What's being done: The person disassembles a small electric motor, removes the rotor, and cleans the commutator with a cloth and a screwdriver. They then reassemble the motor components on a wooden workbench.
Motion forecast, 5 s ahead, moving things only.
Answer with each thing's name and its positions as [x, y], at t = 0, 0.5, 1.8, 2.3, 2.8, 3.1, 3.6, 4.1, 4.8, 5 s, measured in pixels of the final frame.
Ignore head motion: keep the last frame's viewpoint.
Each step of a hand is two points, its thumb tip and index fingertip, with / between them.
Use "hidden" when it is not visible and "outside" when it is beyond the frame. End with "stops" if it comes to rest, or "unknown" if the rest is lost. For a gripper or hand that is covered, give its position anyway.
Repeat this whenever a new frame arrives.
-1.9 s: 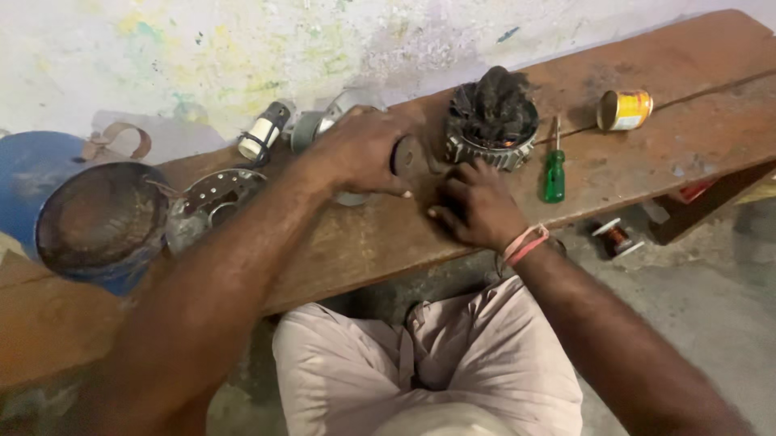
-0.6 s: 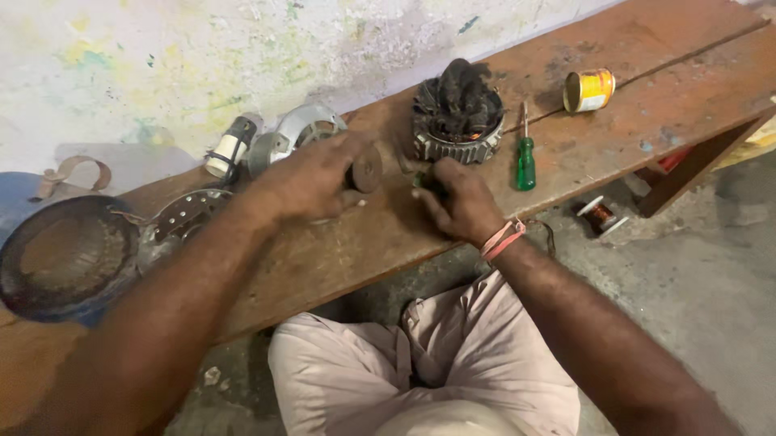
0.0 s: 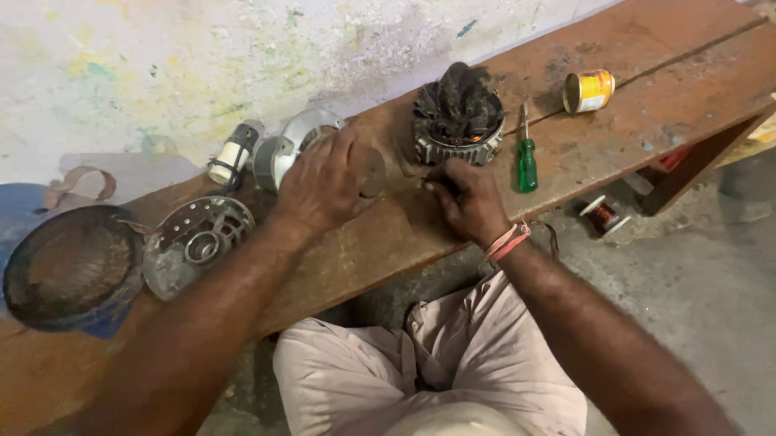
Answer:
small green sandpaper strip: [428, 182] [382, 171] [386, 181] [385, 185] [386, 171] [383, 177] [389, 154] [393, 151] [414, 170] [423, 164]
left hand: [377, 200]/[362, 142] [366, 202]/[354, 146] [365, 197]/[352, 146] [365, 200]/[358, 142] [365, 196]/[354, 145] [365, 203]/[355, 144] [363, 198]/[352, 147] [367, 197]/[359, 147] [383, 203]/[361, 130] [397, 201]/[367, 133]
right hand: [436, 184]/[436, 177] [382, 174]/[392, 181] [384, 169]/[397, 178] [385, 172]/[396, 181] [382, 175]/[394, 182] [385, 175]/[395, 184] [390, 168]/[398, 180] [391, 164]/[400, 179] [424, 179]/[423, 159] [427, 178]/[427, 146]

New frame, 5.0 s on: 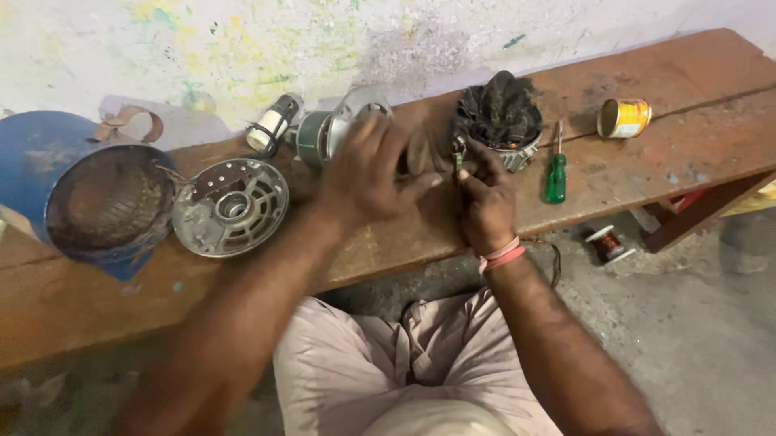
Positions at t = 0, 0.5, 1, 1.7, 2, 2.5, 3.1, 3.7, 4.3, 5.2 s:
small green sandpaper strip: [460, 159] [437, 189] [422, 202] [456, 178] [440, 163] [431, 145] [429, 148] [426, 158] [421, 168] [421, 174]
left hand: [435, 188]/[419, 117] [429, 197]/[426, 184] [413, 196]/[406, 194] [402, 174]/[419, 111] [405, 170]/[397, 135] [406, 174]/[405, 129] [407, 166]/[401, 135] [407, 165]/[402, 140] [402, 172]/[407, 127] [400, 168]/[399, 133]
right hand: [462, 173]/[466, 142] [461, 180]/[457, 157] [426, 198]/[425, 192] [457, 163]/[457, 162] [440, 156]/[443, 156] [429, 159]/[434, 167] [428, 159]/[434, 164] [430, 159]/[436, 165] [426, 156]/[433, 163] [424, 158]/[432, 164]

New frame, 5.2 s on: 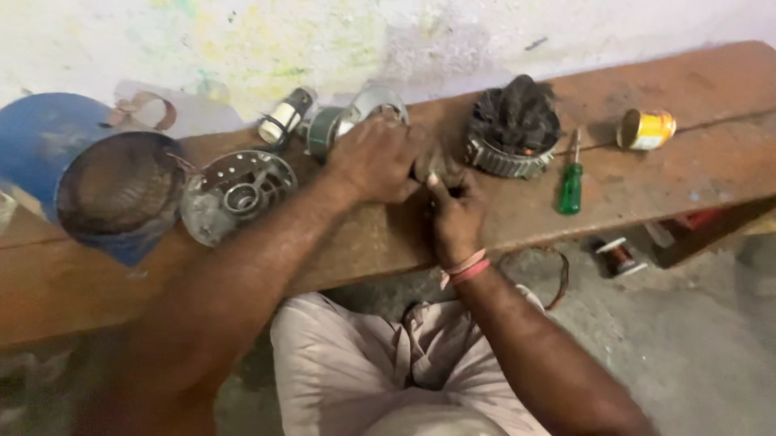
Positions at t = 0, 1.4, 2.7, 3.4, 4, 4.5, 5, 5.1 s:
small green sandpaper strip: [433, 177] [437, 159] [436, 175] [469, 196] stops
black cloth rag: [515, 115] [515, 115] [515, 115] [516, 107] [447, 142] [491, 173] [423, 212] [484, 155]
right hand: [437, 160]/[445, 166] [439, 163]/[444, 167] [437, 165]/[444, 165] [519, 106]/[550, 77] [464, 154]/[466, 138] [518, 170]/[512, 163] [431, 199]/[434, 189] [523, 141]/[522, 133]

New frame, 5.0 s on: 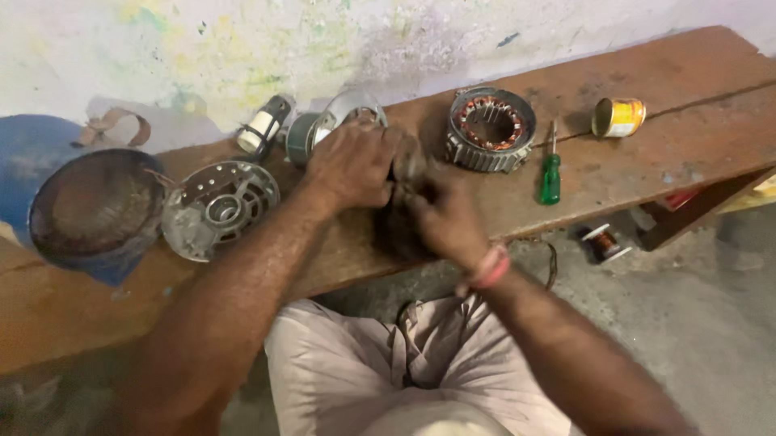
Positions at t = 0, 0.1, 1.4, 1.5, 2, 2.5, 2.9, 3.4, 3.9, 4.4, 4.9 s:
small green sandpaper strip: [450, 193] [450, 193] [453, 178] [454, 174] [459, 177] [432, 151] [421, 158] [422, 135] [423, 152] [417, 168] [417, 154]
black cloth rag: [406, 212] [461, 153] [500, 105] stops
left hand: [387, 175]/[399, 130] [391, 180]/[395, 132] [415, 198]/[401, 130] [412, 204]/[402, 128] [419, 198]/[406, 128] [403, 188]/[411, 127] [399, 186]/[398, 124] [399, 175]/[399, 133] [397, 185]/[399, 135] [398, 183]/[400, 124] [400, 175]/[406, 123]
right hand: [413, 198]/[415, 189] [497, 137]/[495, 128] [461, 186]/[458, 176] [460, 183]/[454, 172] [462, 178]/[459, 170] [433, 161]/[435, 160] [419, 164]/[428, 173] [419, 157]/[426, 171] [418, 152]/[424, 166] [420, 157]/[426, 163] [421, 159]/[425, 165]

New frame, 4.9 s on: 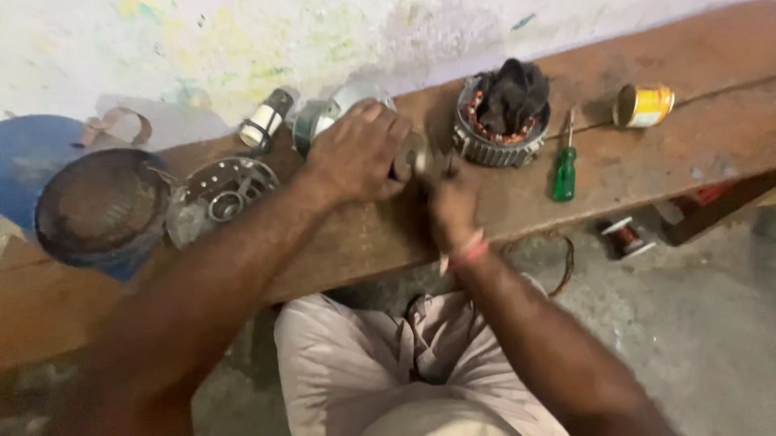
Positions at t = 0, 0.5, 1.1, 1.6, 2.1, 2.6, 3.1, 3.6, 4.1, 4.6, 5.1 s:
small green sandpaper strip: [421, 157] [429, 148] [419, 160] [429, 139] [424, 164] [450, 172] [442, 176] [444, 176] [451, 170] [444, 171] [445, 164]
left hand: [402, 179]/[408, 125] [403, 186]/[405, 134] [397, 190]/[405, 131] [401, 189]/[407, 131] [399, 185]/[405, 127] [404, 200]/[414, 112] [430, 201]/[419, 156] [433, 192]/[416, 128] [407, 195]/[413, 131] [417, 186]/[417, 129] [421, 195]/[417, 129]
right hand: [426, 161]/[429, 168] [426, 163]/[432, 178] [425, 170]/[428, 161] [428, 171]/[429, 172] [427, 161]/[430, 168] [454, 175]/[465, 184] [448, 176]/[461, 185] [450, 175]/[464, 184] [455, 170]/[464, 173] [449, 171]/[457, 176] [447, 169]/[452, 172]

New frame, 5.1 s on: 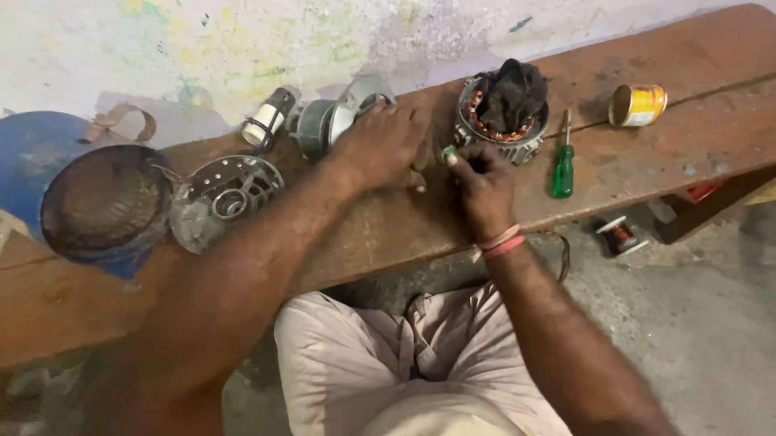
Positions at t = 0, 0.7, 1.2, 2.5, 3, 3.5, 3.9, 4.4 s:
small green sandpaper strip: [447, 154] [436, 147] [428, 153] [420, 168] [427, 147] [428, 139] [422, 156] [431, 145]
left hand: [424, 185]/[420, 119] [402, 176]/[416, 125] [404, 173]/[411, 128] [408, 160]/[415, 117] [413, 156]/[414, 125] [411, 161]/[413, 128] stops
right hand: [450, 159]/[455, 162] [435, 151]/[440, 164] [428, 160]/[435, 172] [428, 156]/[432, 154] [429, 162]/[433, 165] [426, 164]/[430, 171] [429, 156]/[434, 153] [429, 166]/[431, 167]

